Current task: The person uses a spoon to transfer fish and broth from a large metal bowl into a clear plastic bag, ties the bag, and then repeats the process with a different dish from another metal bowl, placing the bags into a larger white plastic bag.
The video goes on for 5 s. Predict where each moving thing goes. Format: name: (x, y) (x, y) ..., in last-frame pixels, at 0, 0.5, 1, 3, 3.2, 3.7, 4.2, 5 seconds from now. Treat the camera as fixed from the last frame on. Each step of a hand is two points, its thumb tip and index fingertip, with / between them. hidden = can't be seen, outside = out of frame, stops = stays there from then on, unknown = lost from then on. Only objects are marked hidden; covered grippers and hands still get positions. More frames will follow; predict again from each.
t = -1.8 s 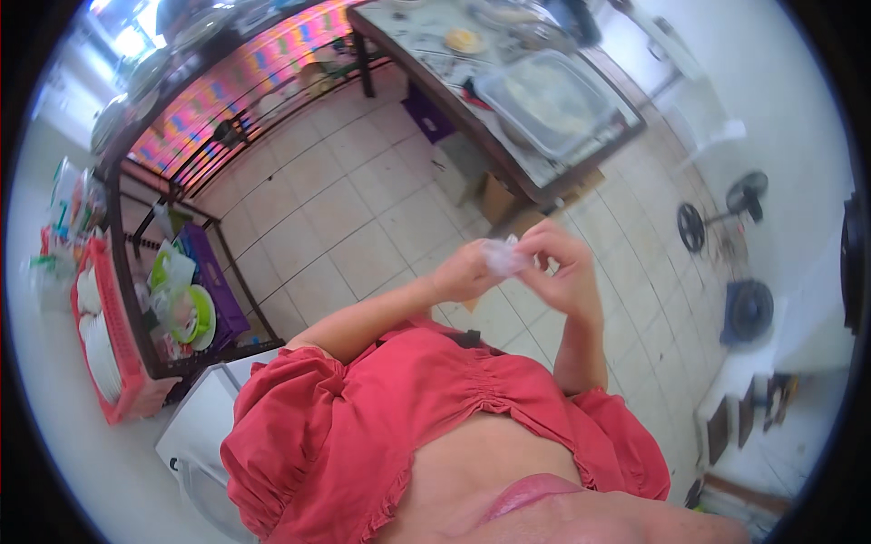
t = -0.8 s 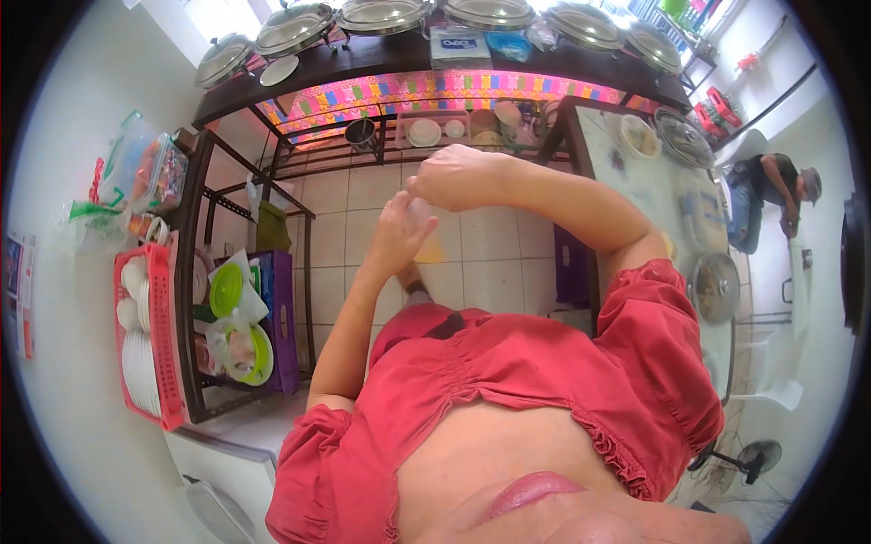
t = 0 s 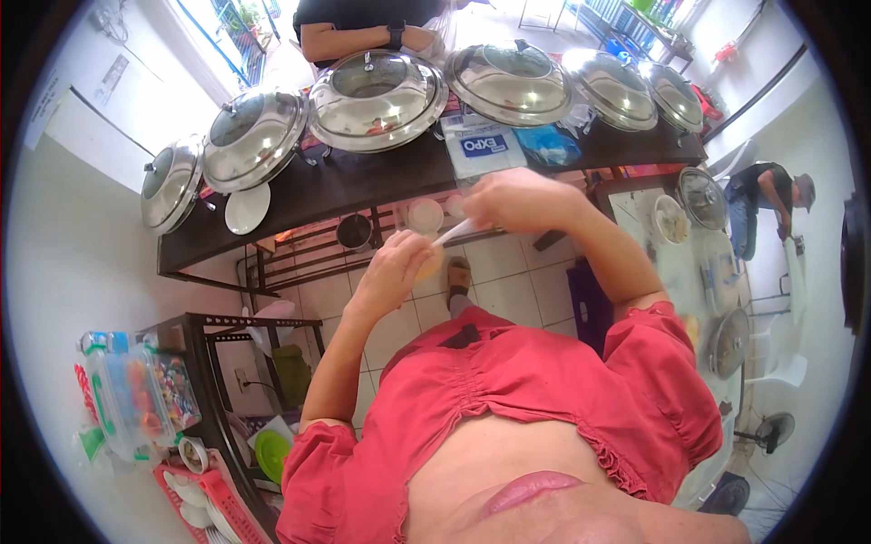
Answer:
small clear plastic bag of yellow broth: (430, 258) (493, 130) (464, 145) (446, 24) (441, 3) (435, 8) (417, 26) hidden
white plastic carrier bag: (441, 33) (441, 33) (441, 33) (441, 33) (441, 33) (441, 33) (426, 50) (427, 47)
left hand: (430, 256)/(429, 251) (476, 137)/(480, 126) (461, 143)/(463, 138) (383, 104)/(379, 87) (336, 144)/(334, 136) (384, 35)/(377, 37) (418, 30)/(415, 35) (407, 29)/(410, 33)
right hand: (492, 220)/(489, 219) (450, 139)/(447, 157) (474, 145)/(479, 152) (458, 5)/(454, 10) outside outside (437, 12)/(435, 11) (436, 33)/(440, 31)

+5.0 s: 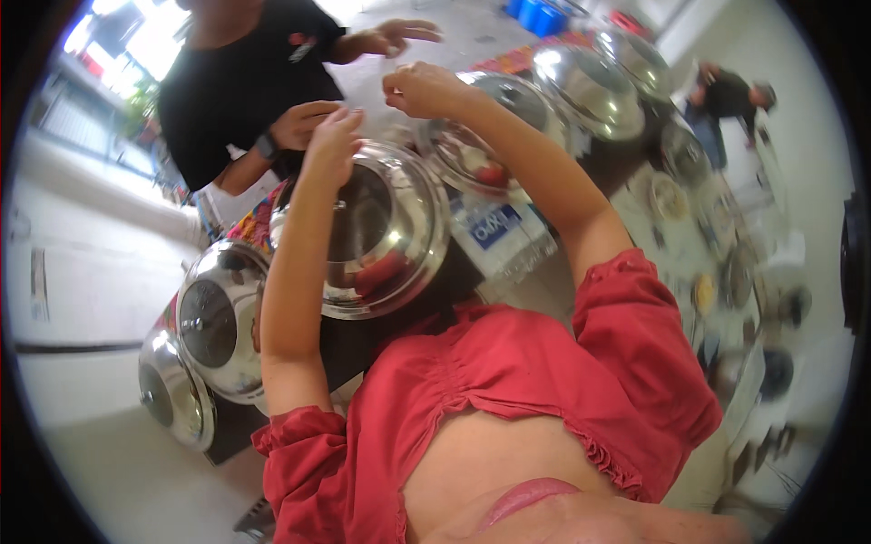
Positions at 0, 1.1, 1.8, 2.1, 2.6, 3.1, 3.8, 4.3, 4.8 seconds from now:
left hand: (359, 111)/(360, 109) (567, 267)/(564, 249) (523, 297)/(508, 284) (482, 331)/(466, 325) (484, 277)/(474, 261) (484, 281)/(475, 261) (582, 279)/(594, 250) (619, 306)/(633, 281) (651, 305)/(650, 302)
right hand: (400, 105)/(402, 97) (563, 203)/(569, 196) (569, 257)/(568, 254) (597, 303)/(600, 302) (567, 284)/(565, 284) (592, 338)/(592, 341) (735, 368)/(739, 378) (716, 414)/(710, 410) (698, 375)/(699, 371)

